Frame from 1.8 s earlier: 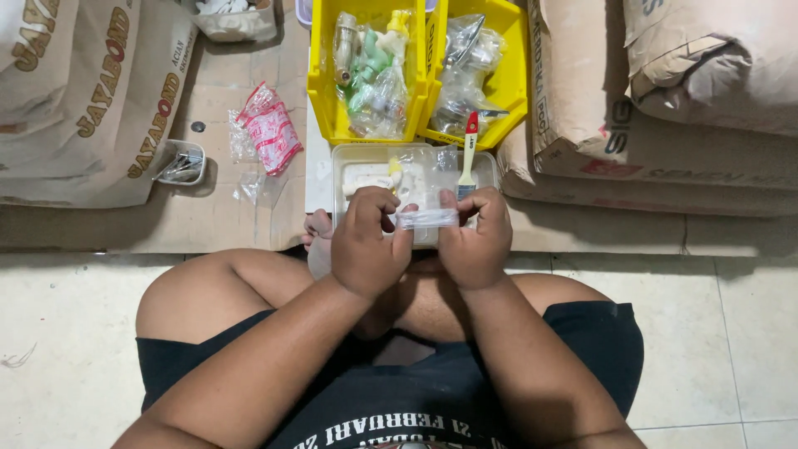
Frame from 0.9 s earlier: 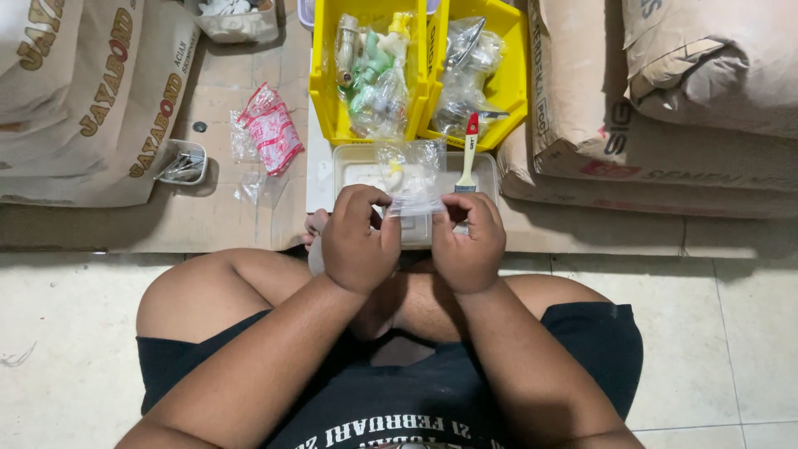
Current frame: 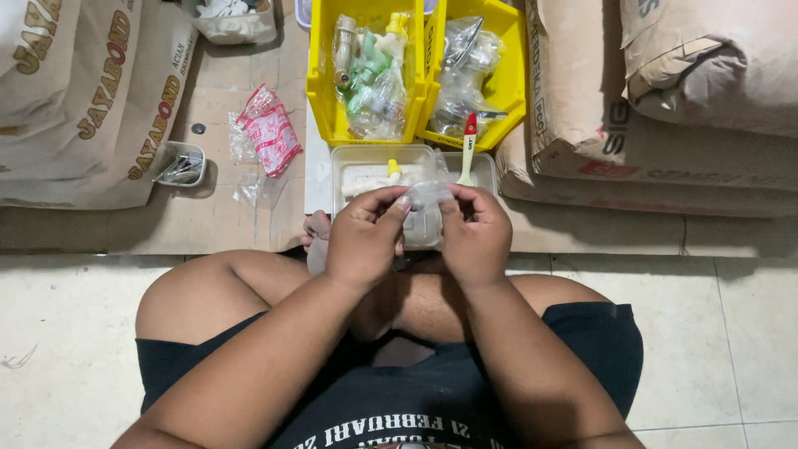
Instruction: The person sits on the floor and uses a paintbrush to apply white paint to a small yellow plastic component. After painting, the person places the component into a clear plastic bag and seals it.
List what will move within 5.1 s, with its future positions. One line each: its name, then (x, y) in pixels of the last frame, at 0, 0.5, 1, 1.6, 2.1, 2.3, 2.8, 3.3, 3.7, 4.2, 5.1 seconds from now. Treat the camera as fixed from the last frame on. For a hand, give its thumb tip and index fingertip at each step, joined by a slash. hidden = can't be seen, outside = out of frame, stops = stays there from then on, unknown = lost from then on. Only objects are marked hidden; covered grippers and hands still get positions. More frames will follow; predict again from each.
small clear plastic bag: (425, 200) (421, 208) (424, 215) (422, 213) (394, 208) (340, 168) (345, 166) (349, 166) (365, 172) (398, 189) (376, 189)
small yellow tap handle: hidden hidden (389, 197) (389, 197) (389, 197) (389, 197) (384, 194) (387, 191) (397, 172) (403, 191) (369, 187)
left hand: (403, 202)/(406, 191) (409, 198)/(409, 211) (404, 220)/(402, 218) (393, 199)/(392, 188) (382, 206)/(382, 164) (335, 168)/(322, 126) (348, 173)/(335, 142) (354, 176)/(337, 137) (370, 182)/(358, 147) (410, 203)/(402, 162) (381, 201)/(379, 160)
right hand: (447, 197)/(448, 187) (441, 205)/(436, 206) (430, 201)/(451, 221) (440, 196)/(456, 203) (416, 209)/(420, 193) (402, 195)/(402, 172) (379, 205)/(388, 195) (388, 201)/(402, 193) (408, 182)/(408, 174) (426, 199)/(416, 193) (396, 197)/(392, 173)

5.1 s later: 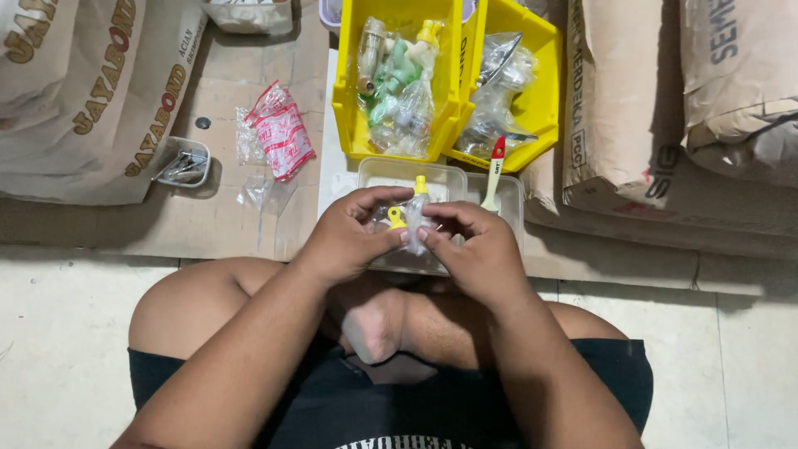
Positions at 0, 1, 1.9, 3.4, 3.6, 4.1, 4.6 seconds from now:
small clear plastic bag: (404, 221) (395, 203) (414, 188) (430, 216) (430, 221) (426, 232) (421, 222)
small yellow tap handle: (395, 217) (375, 200) (412, 203) (421, 239) (419, 248) (415, 251) (404, 245)
white plastic faucet with yellow nozzle: (419, 206) (429, 196) (461, 193) (451, 211) (454, 218) (454, 220) (493, 205)
left hand: (408, 234)/(407, 188) (389, 204)/(382, 172) (416, 195)/(401, 153) (435, 208)/(420, 175) (442, 216)/(423, 179) (431, 213)/(424, 183) (414, 192)/(410, 179)
right hand: (426, 231)/(423, 206) (424, 208)/(420, 189) (497, 203)/(485, 190) (475, 228)/(468, 207) (471, 232)/(464, 216) (478, 228)/(472, 210) (553, 197)/(534, 190)

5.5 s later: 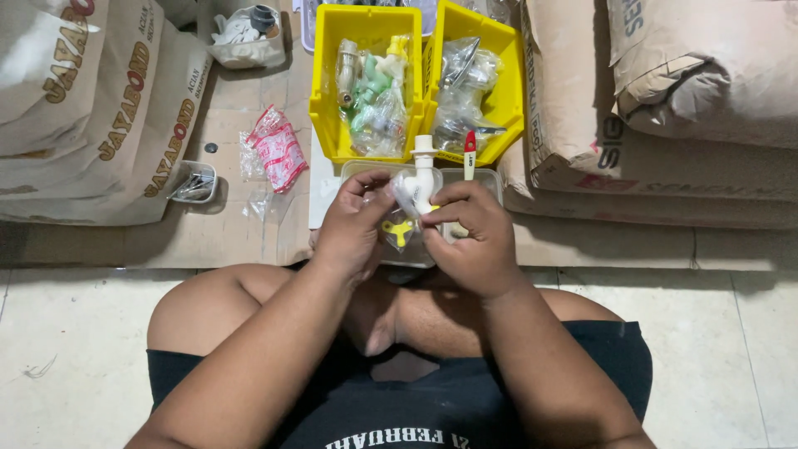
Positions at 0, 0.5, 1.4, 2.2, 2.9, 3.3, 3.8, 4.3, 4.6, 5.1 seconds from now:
white plastic faucet with yellow nozzle: (424, 178) (424, 198) (424, 192) (427, 204) (427, 212) (422, 210) (426, 208) (419, 201) (412, 204) (409, 206)
left hand: (393, 188)/(383, 173) (398, 201)/(392, 183) (385, 185)/(379, 181) (392, 188)/(391, 194) (408, 206)/(396, 194) (401, 199)/(397, 185) (415, 226)/(408, 176) (407, 218)/(398, 168) (399, 222)/(393, 182) (402, 224)/(397, 174)
right hand: (424, 219)/(426, 219) (429, 203)/(452, 168) (427, 206)/(464, 192) (438, 211)/(454, 181) (432, 220)/(430, 198) (429, 230)/(440, 177) (420, 234)/(432, 181) (430, 219)/(443, 164) (432, 223)/(422, 194) (455, 200)/(462, 171)

